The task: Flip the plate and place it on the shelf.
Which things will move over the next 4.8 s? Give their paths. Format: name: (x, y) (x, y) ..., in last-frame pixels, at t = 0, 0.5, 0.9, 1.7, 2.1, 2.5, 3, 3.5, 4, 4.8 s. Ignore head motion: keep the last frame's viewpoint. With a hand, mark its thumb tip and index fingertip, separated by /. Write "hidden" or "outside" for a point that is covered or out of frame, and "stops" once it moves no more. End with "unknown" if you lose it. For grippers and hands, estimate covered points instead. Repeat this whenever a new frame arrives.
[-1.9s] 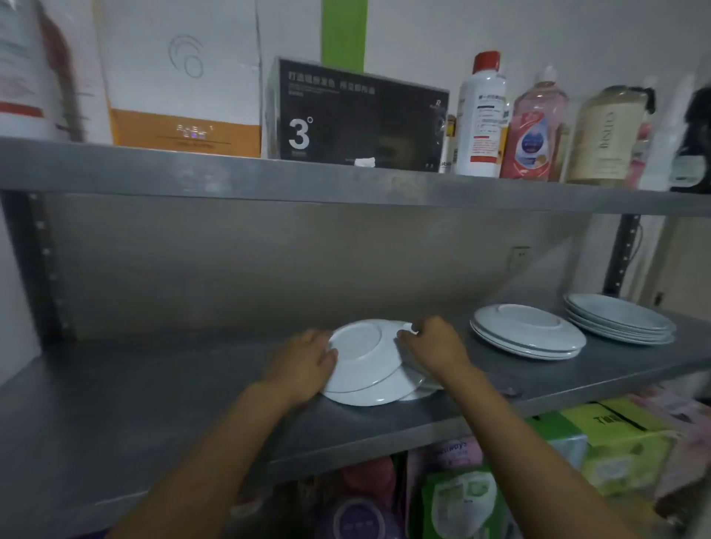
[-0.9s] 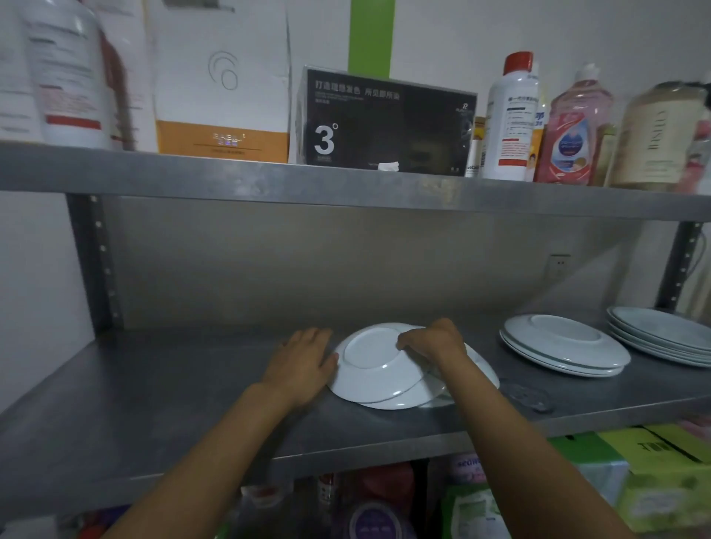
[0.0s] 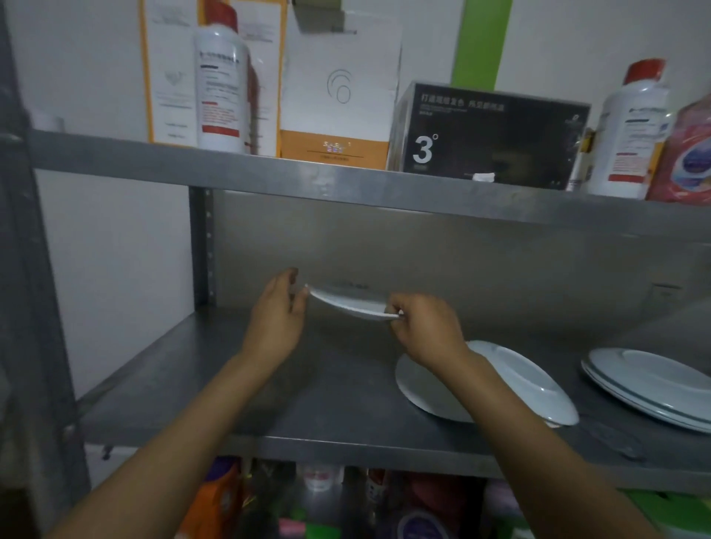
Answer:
white plate with lettering: (353, 302) (344, 310) (321, 359) (318, 380) (361, 381) stops
white plate with lettering: (528, 383) (528, 383) (528, 383) (528, 383) (528, 383) (528, 383) (593, 387) (570, 377) (560, 356) (482, 317)
left hand: (304, 287)/(296, 273) (291, 320)/(287, 318) (270, 357)/(268, 356) (269, 376)/(254, 389) (381, 351)/(369, 324) (469, 372)/(464, 344) (484, 387)/(479, 359) (467, 382)/(467, 354) (454, 376)/(456, 349) (438, 367)/(443, 335)
right hand: (398, 320)/(396, 319) (394, 331)/(380, 323) (400, 365)/(385, 329) (427, 365)/(411, 340) (477, 369)/(470, 348) (543, 415)/(533, 368) (561, 431)/(541, 382) (564, 408)/(568, 398) (589, 403)/(587, 386) (510, 343)/(507, 341)

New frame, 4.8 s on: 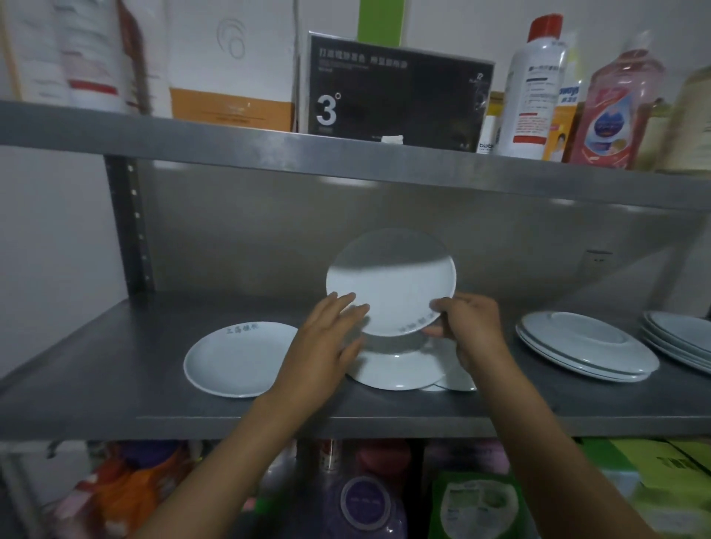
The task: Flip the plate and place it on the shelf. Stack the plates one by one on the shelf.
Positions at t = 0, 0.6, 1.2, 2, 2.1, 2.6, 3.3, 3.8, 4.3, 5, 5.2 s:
white plate with lettering: (391, 282) (292, 298) (226, 350) (223, 357) stops
large white plate with lettering: (398, 361) (398, 361) (398, 361) (398, 361) (398, 361) (398, 361) (398, 361) (399, 347) (387, 335) (382, 330) (378, 329)
left hand: (361, 336)/(366, 304) (278, 339)/(276, 329) (205, 383)/(212, 376) (222, 383)/(240, 369) (239, 375)/(257, 360) (380, 381)/(379, 356) (417, 388)/(406, 343) (414, 386)/(399, 362) (395, 374)/(386, 357) (391, 363)/(381, 345) (397, 358)/(381, 339)
right hand: (432, 309)/(428, 307) (335, 310)/(334, 322) (302, 328)/(319, 325) (314, 331)/(326, 320) (322, 330)/(333, 320) (435, 361)/(438, 331) (450, 375)/(456, 340) (439, 387)/(446, 345) (421, 368)/(436, 328) (444, 333)/(442, 335) (436, 328)/(435, 337)

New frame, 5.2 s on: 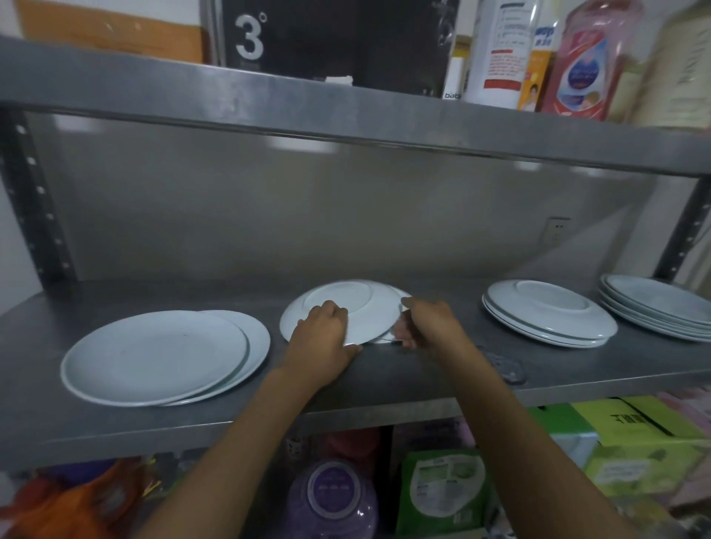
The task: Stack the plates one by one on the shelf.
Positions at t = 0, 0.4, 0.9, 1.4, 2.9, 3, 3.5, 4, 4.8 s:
large white plate with lettering: (340, 311) (325, 296) (340, 240) (395, 274) (493, 362) stops
white plate with lettering: (401, 306) (401, 306) (401, 306) (401, 306) (401, 306) (395, 316) (381, 311) (352, 297) (255, 249)
left hand: (361, 342)/(344, 322) (307, 306)/(322, 291) (280, 248)/(290, 245) (347, 299)/(341, 297) (407, 340)/(396, 307) (405, 338)/(393, 322) (373, 329)/(390, 302) (316, 335)/(329, 308) (212, 272)/(226, 267)
right hand: (403, 306)/(402, 317) (402, 326)/(395, 335) (399, 327)/(394, 329) (465, 308)/(449, 342) (557, 377)/(546, 413) (562, 374)/(554, 416) (579, 357)/(583, 340) (509, 342)/(506, 328) (348, 316)/(340, 318)

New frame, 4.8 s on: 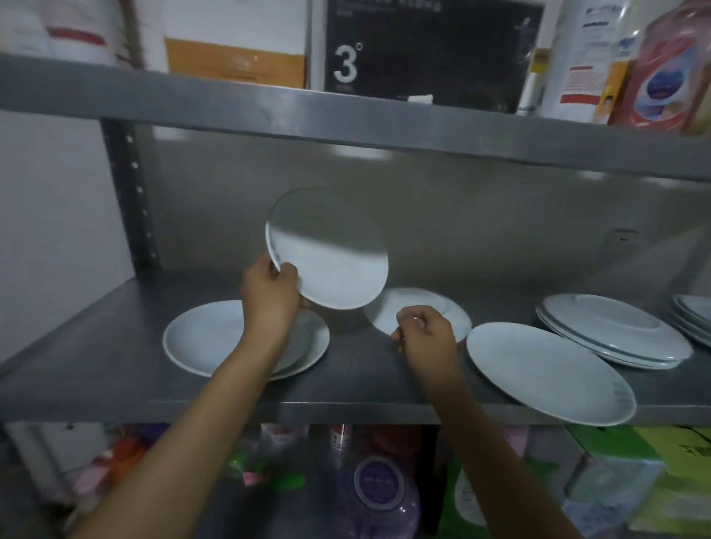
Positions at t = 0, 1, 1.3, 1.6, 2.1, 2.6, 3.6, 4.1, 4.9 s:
white plate with lettering: (327, 249) (293, 331) (287, 333) (282, 332) (272, 333) stops
white plate with lettering: (420, 311) (420, 311) (420, 311) (420, 311) (420, 311) (420, 311) (413, 313) (414, 312) (416, 280)
left hand: (288, 268)/(300, 264) (218, 324)/(220, 323) (211, 329)/(209, 328) (218, 323)/(215, 320) (419, 328)/(420, 315) (451, 342)/(421, 321) (440, 337)/(404, 311) (441, 337)/(406, 314) (435, 307)/(399, 297)
right hand: (405, 316)/(397, 318) (367, 334)/(367, 319) (372, 328)/(374, 310) (392, 322)/(388, 305) (473, 309)/(464, 300) (506, 300)/(494, 290) (442, 297)/(447, 307) unknown

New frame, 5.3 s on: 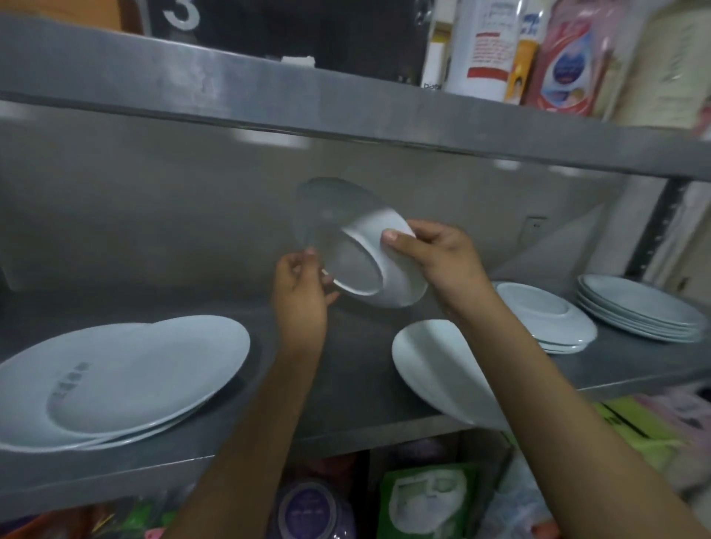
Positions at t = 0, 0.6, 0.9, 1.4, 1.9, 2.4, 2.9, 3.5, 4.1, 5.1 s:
white plate with lettering: (360, 242) (419, 311) (443, 346) (461, 363) (450, 355) stops
white plate with lettering: (544, 312) (544, 312) (544, 312) (544, 312) (544, 312) (544, 312) (540, 313) (546, 305) (610, 269) (513, 341)
left hand: (310, 250)/(318, 257) (374, 316)/(385, 323) (389, 343)/(396, 351) (402, 361)/(399, 381) (443, 333)/(416, 332) (548, 324)/(533, 322) (559, 323)/(542, 303) (586, 327)/(562, 306) (608, 340)/(604, 321) (550, 384)/(546, 380)
right hand: (386, 237)/(380, 230) (466, 368)/(434, 332) (560, 369)/(533, 350) (603, 369)/(571, 347) (584, 336)/(560, 319) (547, 350)/(542, 299) (568, 350)/(549, 315) (611, 350)/(587, 319) (677, 290)/(660, 281) (573, 336)/(566, 369)

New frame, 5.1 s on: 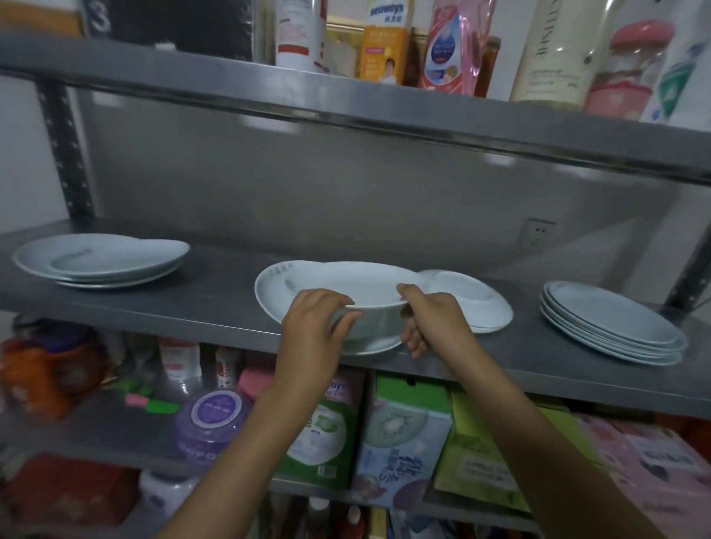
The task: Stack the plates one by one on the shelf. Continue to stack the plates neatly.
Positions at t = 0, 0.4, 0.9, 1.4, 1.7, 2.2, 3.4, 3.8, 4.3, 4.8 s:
white plate with lettering: (358, 284) (341, 307) stops
white plate with lettering: (464, 298) (464, 298) (464, 298) (464, 298) (464, 298) (465, 289) (479, 237) (425, 241) (349, 248) (313, 275)
left hand: (354, 314)/(349, 309) (341, 337)/(337, 331) (347, 352)/(340, 345) (430, 325)/(426, 318) (461, 325)/(461, 320) (460, 296)/(454, 287) (454, 288)/(455, 269) (421, 283)/(415, 282) (360, 289)/(350, 284) (328, 308)/(317, 303)
right hand: (402, 285)/(400, 318) (428, 291)/(427, 337) (453, 298)/(448, 339) (473, 300)/(473, 312) (454, 311)/(468, 289) (467, 325)/(476, 313) (511, 260)/(502, 266) (448, 271)/(446, 263) (391, 262)/(390, 274) (403, 270)/(412, 260)

